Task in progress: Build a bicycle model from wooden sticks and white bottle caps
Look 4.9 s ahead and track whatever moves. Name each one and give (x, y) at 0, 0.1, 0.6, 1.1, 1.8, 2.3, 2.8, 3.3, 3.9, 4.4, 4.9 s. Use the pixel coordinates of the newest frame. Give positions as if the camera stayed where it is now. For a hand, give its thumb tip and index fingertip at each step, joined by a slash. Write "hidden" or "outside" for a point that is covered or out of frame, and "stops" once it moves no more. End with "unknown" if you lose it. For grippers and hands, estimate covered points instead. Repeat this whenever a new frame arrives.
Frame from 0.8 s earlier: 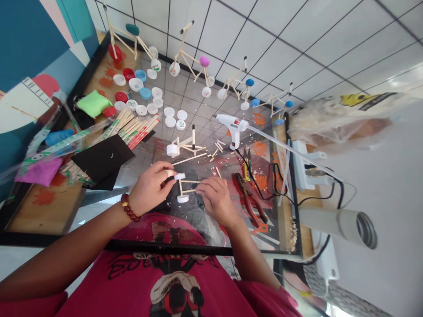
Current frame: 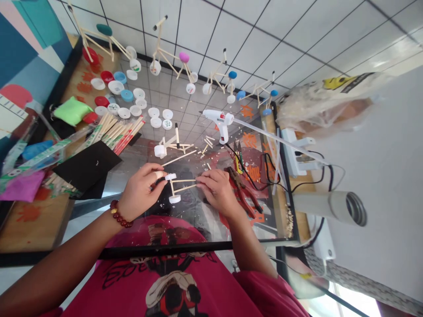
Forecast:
right hand: (199, 184)/(196, 182) (199, 183)/(195, 182) (201, 182)/(195, 183) (200, 182)/(198, 184) (198, 184)/(200, 188) (212, 179)/(209, 178) (194, 188)/(190, 176) (195, 186)/(192, 181) (195, 186)/(193, 181) (190, 190)/(185, 190) (190, 190)/(185, 191)

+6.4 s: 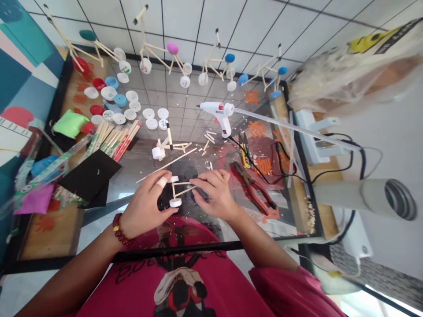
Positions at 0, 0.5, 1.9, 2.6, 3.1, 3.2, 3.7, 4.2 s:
right hand: (196, 190)/(190, 183) (203, 182)/(198, 180) (203, 182)/(200, 181) (200, 185)/(197, 184) (206, 181)/(200, 181) (203, 185)/(199, 179) (200, 187)/(197, 186) (199, 189)/(197, 183)

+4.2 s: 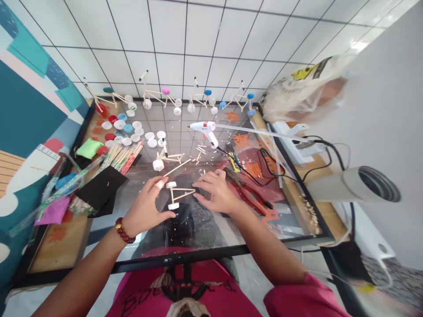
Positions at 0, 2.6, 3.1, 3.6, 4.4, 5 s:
long wooden stick: (174, 169) (174, 169) (174, 169) (174, 169) (166, 177) (117, 179)
left hand: (172, 209)/(171, 177) (173, 224)/(170, 178) (173, 224)/(170, 178) (146, 188)/(148, 179) (155, 192)/(155, 183) (106, 202)/(110, 187)

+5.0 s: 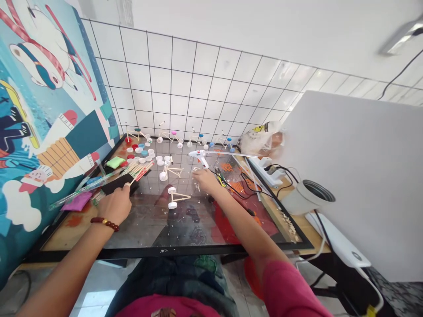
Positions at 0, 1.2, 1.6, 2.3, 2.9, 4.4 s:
stick bicycle frame with one cap wheel and handlebar: (171, 171) (170, 172) (170, 172) (169, 172) (170, 173) (177, 157)
left hand: (124, 192)/(127, 186) (170, 173)/(169, 167) (172, 173)/(170, 169) (169, 176)/(167, 166) (170, 179)/(168, 167) (167, 169)/(167, 165)
right hand: (196, 181)/(189, 180) (180, 176)/(178, 177) (180, 177)/(177, 180) (179, 179)/(177, 181) (180, 179)/(178, 179) (184, 166)/(183, 169)

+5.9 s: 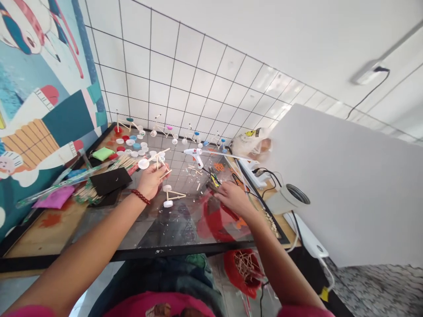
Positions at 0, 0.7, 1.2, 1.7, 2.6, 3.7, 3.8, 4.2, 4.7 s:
red-handled pliers: (221, 199) (209, 189) (194, 181) (189, 180) (181, 177) (196, 160) (197, 161) (198, 169) (185, 178)
right hand: (213, 194)/(216, 195) (205, 197)/(203, 197) (194, 199)/(187, 190) unknown

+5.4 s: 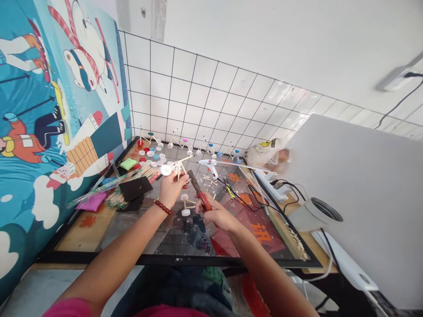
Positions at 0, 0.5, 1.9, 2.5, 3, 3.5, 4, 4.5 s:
stick bicycle frame with one cap wheel and handlebar: (178, 167) (187, 171) (181, 168) (182, 168) (182, 167) (182, 162) (184, 160) (178, 165)
red-handled pliers: (200, 191) (212, 190) (201, 192) (200, 193) (199, 192) (198, 186) (199, 181) (198, 184)
left hand: (192, 175)/(187, 175) (197, 181)/(195, 183) (191, 177)/(188, 178) (193, 178)/(189, 178) (193, 178)/(190, 179) (201, 182)/(189, 175) (203, 180)/(190, 169) (194, 170)/(187, 165)
right hand: (207, 220)/(199, 213) (224, 217)/(217, 208) (207, 220)/(200, 215) (203, 221)/(199, 216) (202, 219)/(200, 215) (197, 212)/(196, 203) (196, 199)/(196, 195) (199, 201)/(200, 197)

